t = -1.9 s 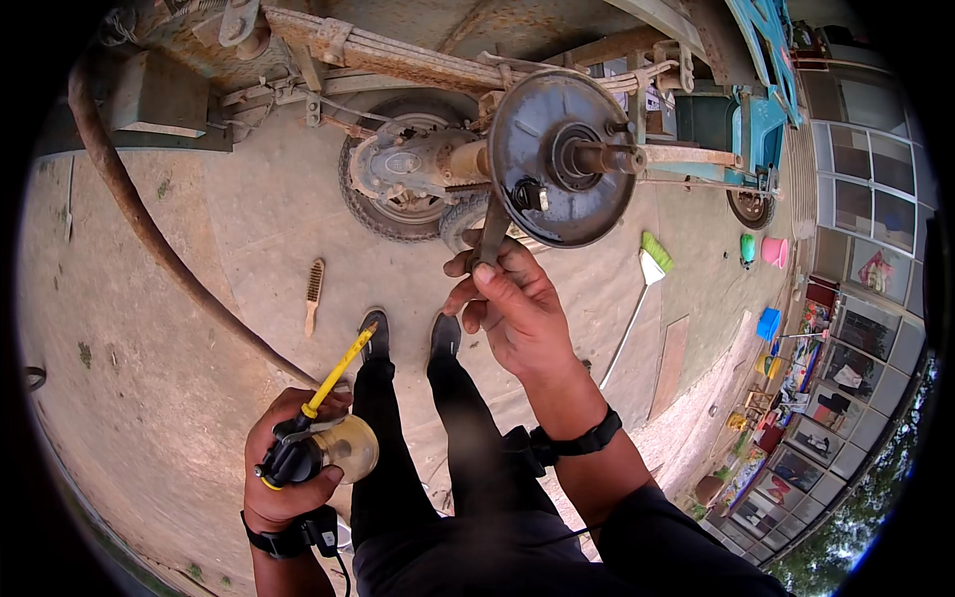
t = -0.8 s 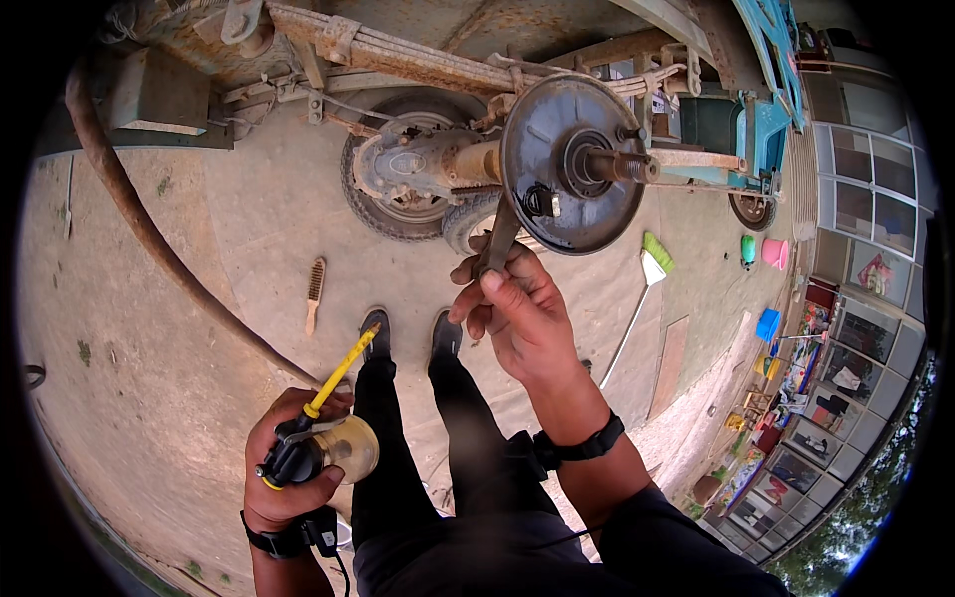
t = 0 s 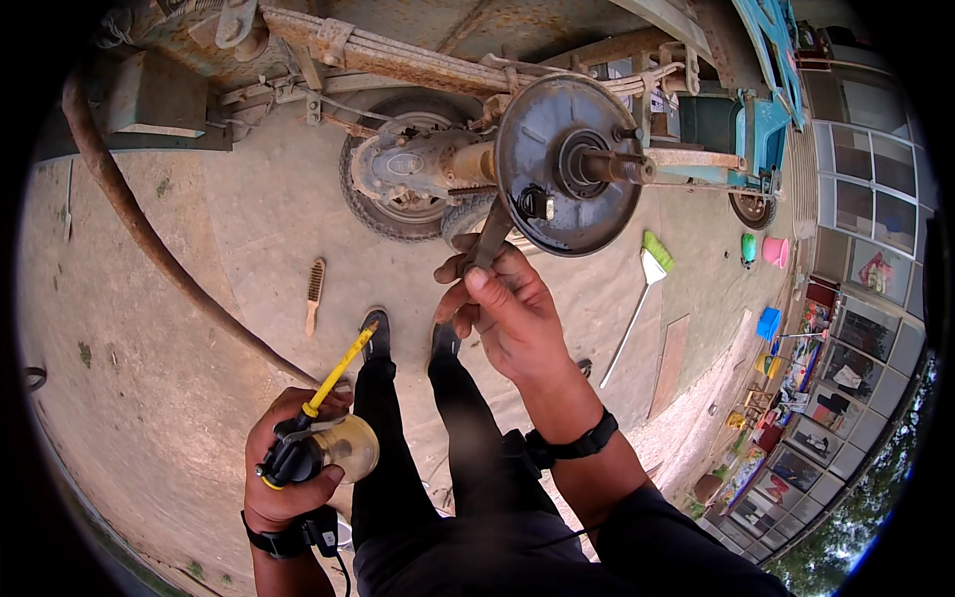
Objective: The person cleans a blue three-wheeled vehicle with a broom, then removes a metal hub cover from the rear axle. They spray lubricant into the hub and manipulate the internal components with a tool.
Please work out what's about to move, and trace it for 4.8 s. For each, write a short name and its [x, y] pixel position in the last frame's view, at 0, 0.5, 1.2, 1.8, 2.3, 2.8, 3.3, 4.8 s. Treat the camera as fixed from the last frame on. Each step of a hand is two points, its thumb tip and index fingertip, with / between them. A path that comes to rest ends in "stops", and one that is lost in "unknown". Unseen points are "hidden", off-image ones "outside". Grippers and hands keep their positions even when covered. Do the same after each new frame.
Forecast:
metal brake cam lever: [491, 236] [486, 233] [492, 234] [467, 212] [473, 224] [476, 224] [474, 217] [495, 221]
right hand: [478, 272]/[461, 243] [475, 267]/[454, 239] [477, 270]/[461, 245] [442, 222]/[433, 208] [444, 240]/[434, 220] [460, 238]/[439, 222] [456, 223]/[436, 219] [515, 214]/[500, 204]

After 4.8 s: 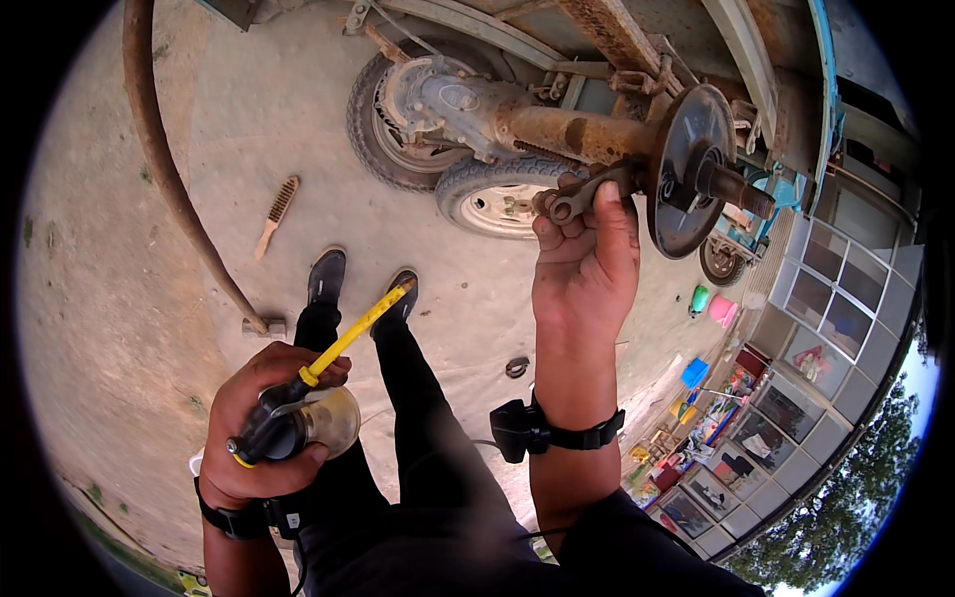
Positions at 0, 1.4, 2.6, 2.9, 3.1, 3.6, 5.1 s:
oil can with yellow spout: [303, 422] [308, 426] [428, 423] [526, 422] [559, 430] [617, 403] [613, 411]
metal brake cam lever: [586, 191] [580, 186] hidden hidden hidden [566, 183] hidden
left hand: [316, 459]/[322, 370] [319, 461]/[327, 373] [441, 446]/[463, 381] [540, 444]/[569, 394] [569, 456]/[605, 398] [561, 175]/[565, 184] [564, 149]/[581, 143]
right hand: [616, 193]/[596, 176] [601, 181]/[583, 176] [471, 447]/[480, 425] [490, 454]/[521, 403] [521, 441]/[539, 409] [585, 417]/[633, 372] [583, 429]/[627, 381]

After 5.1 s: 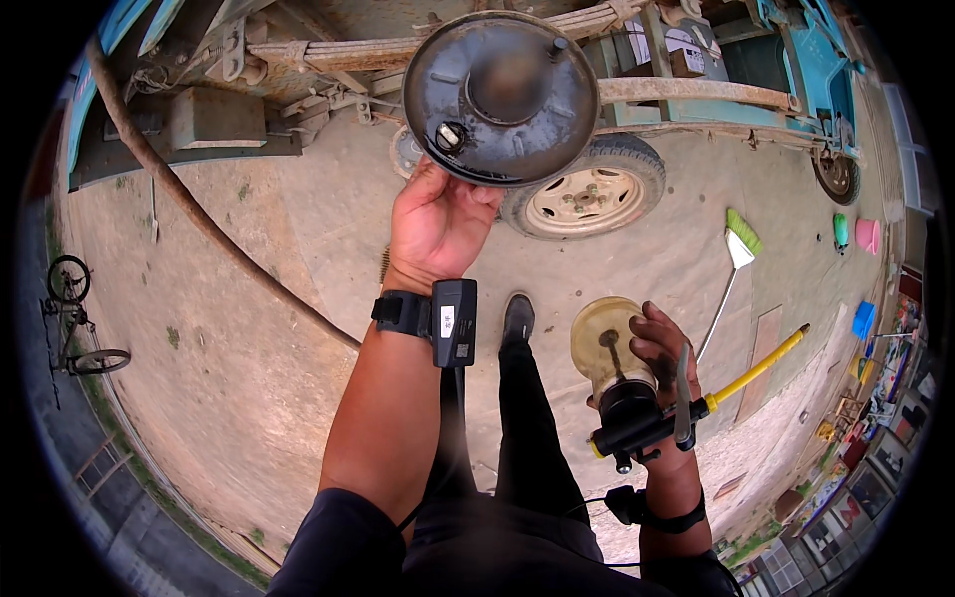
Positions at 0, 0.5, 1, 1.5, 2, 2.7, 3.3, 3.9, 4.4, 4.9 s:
oil can with yellow spout: [622, 381] [624, 380] [624, 380] [621, 379] [622, 375] [622, 366] [617, 357] stops
left hand: [443, 151]/[448, 138] [444, 137]/[471, 137] [441, 150]/[443, 142] [438, 138]/[467, 137] [439, 150]/[452, 129] [443, 141]/[467, 143] [434, 150]/[454, 130] [442, 145]/[473, 144] [445, 149]/[447, 140] [431, 149]/[460, 134]
right hand: [585, 404]/[636, 342] [585, 406]/[636, 344] [587, 403]/[636, 341] [584, 404]/[633, 340] [585, 397]/[633, 332] [584, 390]/[632, 325] [572, 393]/[621, 321] [565, 393]/[616, 321] stops

